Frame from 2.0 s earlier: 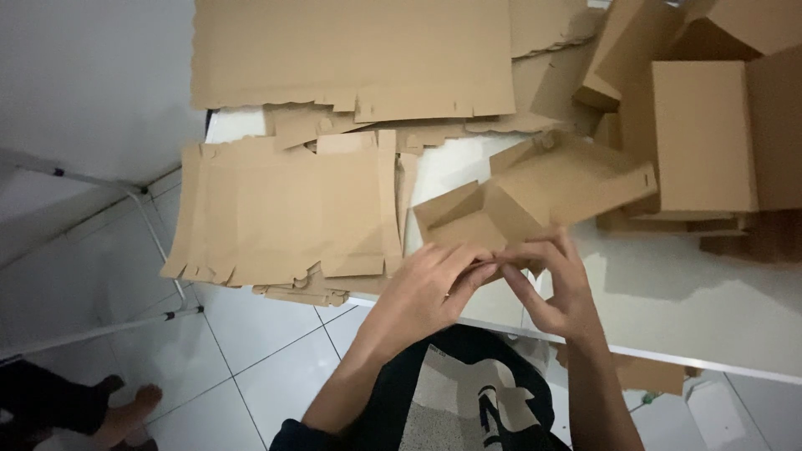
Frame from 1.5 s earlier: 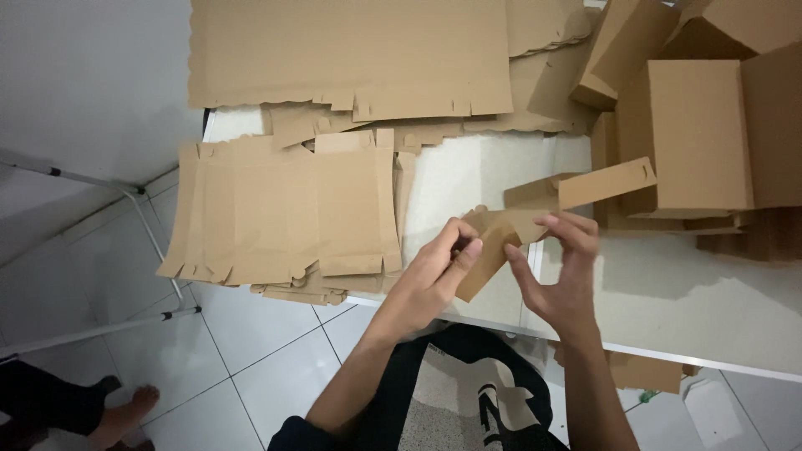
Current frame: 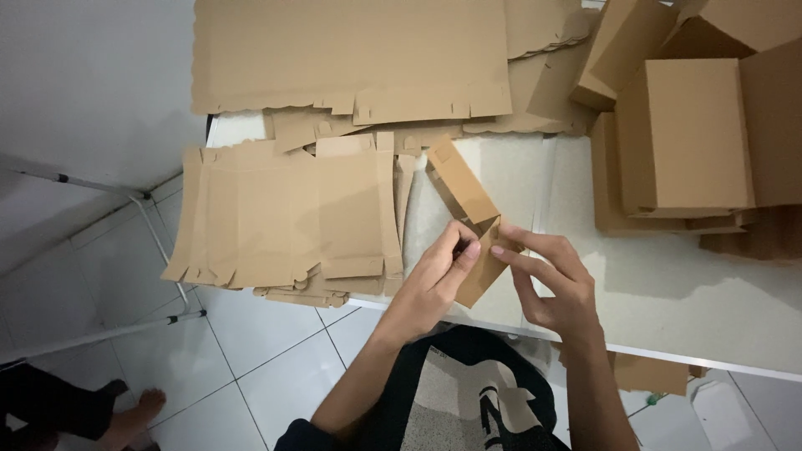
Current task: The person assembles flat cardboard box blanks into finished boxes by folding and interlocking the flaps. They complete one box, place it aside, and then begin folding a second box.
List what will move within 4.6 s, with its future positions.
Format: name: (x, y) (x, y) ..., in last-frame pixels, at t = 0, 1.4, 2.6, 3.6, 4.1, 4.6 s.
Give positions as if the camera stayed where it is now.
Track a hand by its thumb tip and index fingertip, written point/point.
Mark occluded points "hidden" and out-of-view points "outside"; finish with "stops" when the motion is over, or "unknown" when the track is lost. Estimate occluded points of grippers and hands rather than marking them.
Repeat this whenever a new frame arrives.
brown cardboard box with hinged lid: (481, 225) (495, 203) (483, 220) (479, 242) stops
left hand: (475, 245)/(477, 256) (467, 267)/(480, 268) (490, 241)/(481, 240) (495, 252)/(490, 229) (498, 248)/(488, 235) (500, 254)/(485, 248)
right hand: (514, 256)/(495, 253) (543, 252)/(551, 211) (491, 278)/(515, 270) (508, 249)/(529, 249) (503, 254)/(510, 251) (505, 265)/(511, 255)

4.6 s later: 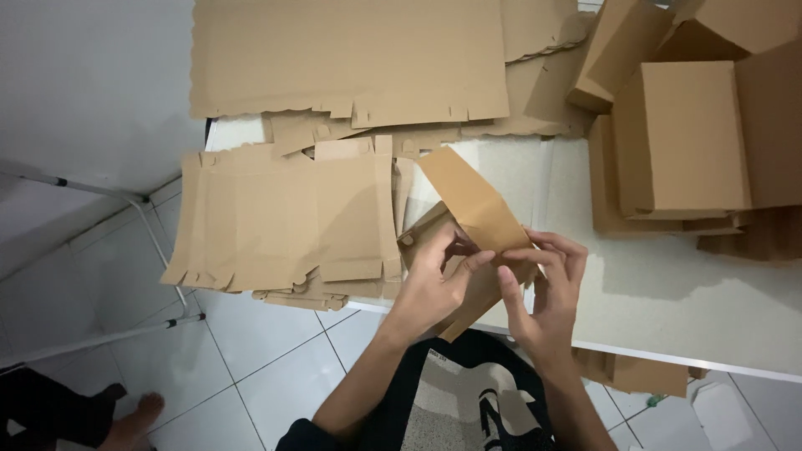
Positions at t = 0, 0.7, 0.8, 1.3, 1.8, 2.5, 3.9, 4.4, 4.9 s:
brown cardboard box with hinged lid: (476, 243) (468, 239) (468, 238) (467, 230) (469, 225) (471, 219) (499, 262) (523, 219) (479, 243)
left hand: (497, 256)/(482, 250) (487, 254)/(493, 238) (486, 254)/(492, 242) (488, 257)/(497, 254) (484, 245)/(484, 236) (497, 256)/(484, 254) (494, 240)/(518, 203) (364, 271)/(405, 204) (414, 279)/(430, 223)
right hand: (502, 267)/(509, 256) (496, 283)/(512, 250) (498, 281)/(512, 252) (502, 279)/(511, 258) (529, 276)/(528, 267) (515, 265)/(531, 266) (531, 285)/(535, 265) (540, 263)/(557, 231) (535, 281)/(548, 236)

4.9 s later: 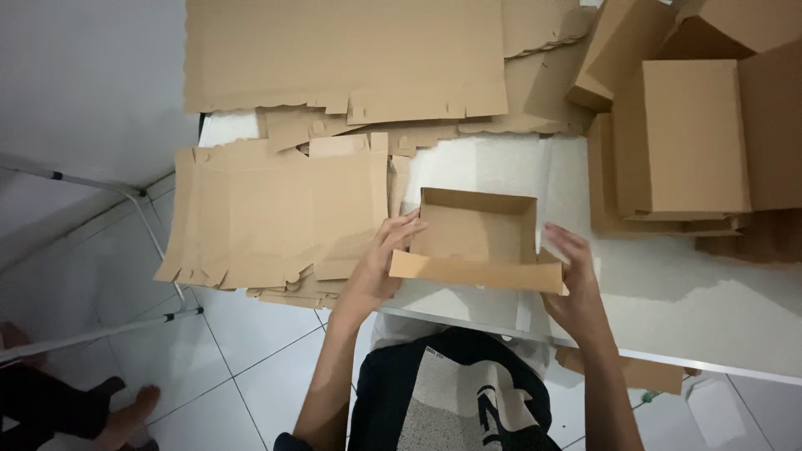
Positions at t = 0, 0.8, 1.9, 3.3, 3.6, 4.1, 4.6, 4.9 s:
brown cardboard box with hinged lid: (477, 243) (476, 247) (483, 238) (469, 257) stops
left hand: (411, 279)/(427, 223) (410, 259)/(419, 232) (443, 257)/(424, 210) (420, 277)/(437, 235) (432, 283)/(446, 232) (435, 277)/(444, 230) (427, 281)/(442, 235) (429, 276)/(443, 237)
right hand: (533, 281)/(547, 237) (509, 281)/(524, 243) (529, 254)/(540, 220) (513, 292)/(529, 253) (514, 291)/(522, 246) (510, 297)/(529, 268) (519, 302)/(531, 279) (522, 282)/(523, 254)

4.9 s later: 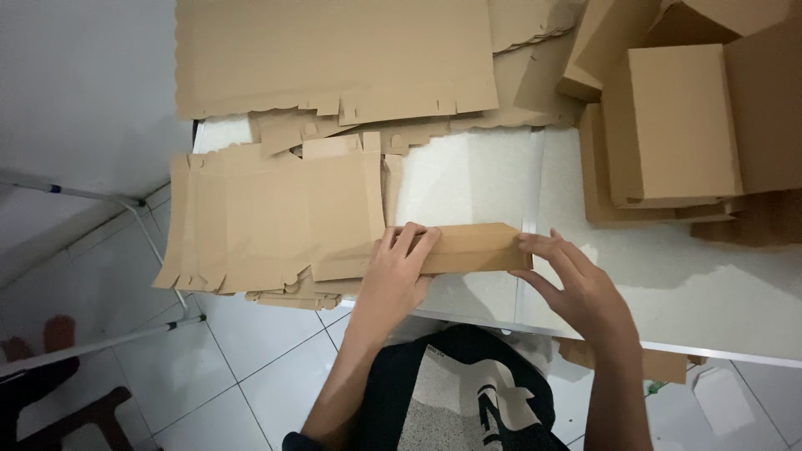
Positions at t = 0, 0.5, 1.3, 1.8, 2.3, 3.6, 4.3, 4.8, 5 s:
brown cardboard box with hinged lid: (466, 249) (500, 261) (453, 248) (470, 244) (479, 255) (469, 231) (487, 269) (467, 253) (469, 257)
left hand: (426, 273)/(438, 233) (479, 290)/(459, 243) (406, 212)/(426, 189) (460, 243)/(450, 194) (469, 252)/(441, 197) (467, 228)/(419, 189) (479, 257)/(480, 236) (439, 233)/(433, 221) (446, 240)/(444, 222)
right hand: (518, 276)/(518, 247) (514, 261)/(563, 199) (473, 262)/(493, 219) (469, 275)/(496, 207) (488, 279)/(495, 216) (504, 293)/(522, 234) (499, 255)/(513, 238) (486, 264)/(515, 210) (485, 272)/(519, 220)

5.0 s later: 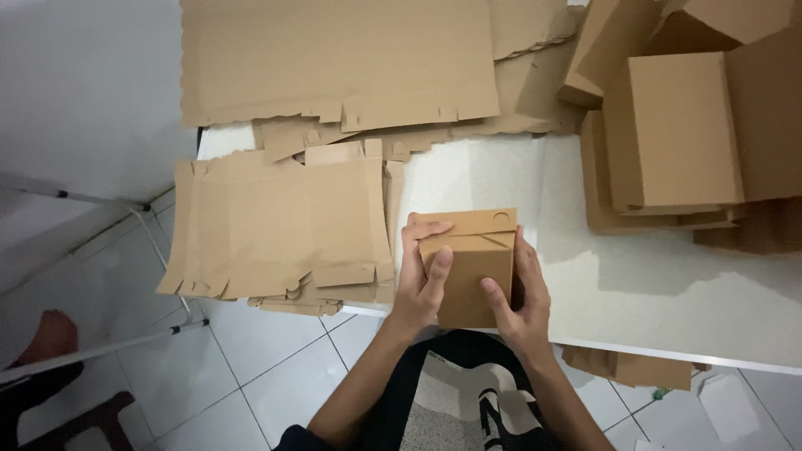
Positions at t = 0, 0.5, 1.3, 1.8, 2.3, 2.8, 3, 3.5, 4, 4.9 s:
brown cardboard box with hinged lid: (470, 264) (467, 266) (445, 241) (467, 225) (484, 225) (481, 219) (482, 217) (501, 229) (503, 206) (463, 186)
left hand: (447, 247)/(445, 229) (445, 249)/(440, 235) (366, 216)/(382, 210) (443, 218)/(409, 176) (487, 247)/(462, 194) (483, 236)/(465, 193) (487, 234)/(469, 192) (488, 255)/(467, 197) (424, 237)/(448, 224) (395, 224)/(425, 210)
right hand: (486, 280)/(520, 228) (476, 287)/(507, 258) (477, 312)/(512, 278) (478, 308)/(492, 265) (479, 321)/(486, 260) (473, 292)/(472, 268) (474, 289)/(473, 267) (512, 294)/(532, 208) (599, 241)/(564, 221) (493, 275)/(515, 219)

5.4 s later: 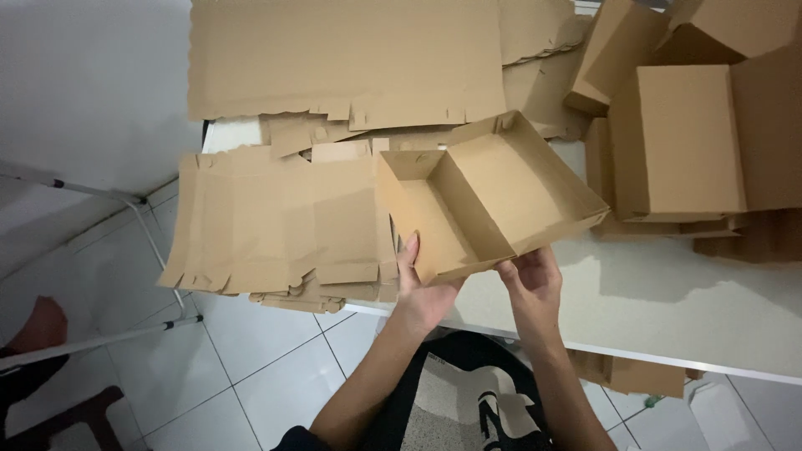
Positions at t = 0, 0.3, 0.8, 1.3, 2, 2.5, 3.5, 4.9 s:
brown cardboard box with hinged lid: (482, 200) (485, 199) (481, 198) (494, 215) (480, 212) (462, 214) (469, 225) (453, 207)
left hand: (412, 229)/(437, 213) (414, 261)/(430, 246) (418, 246)/(438, 218) (429, 282)/(430, 247) (426, 253)/(416, 214) (420, 238)/(415, 218) (447, 246)/(444, 207) (440, 231)/(439, 197)
right hand: (499, 263)/(517, 232) (489, 271)/(510, 237) (560, 257)/(575, 222) (602, 251)/(607, 207) (539, 276)/(576, 227) (495, 293)/(554, 230) (473, 317)/(508, 248) (471, 303)/(468, 283)

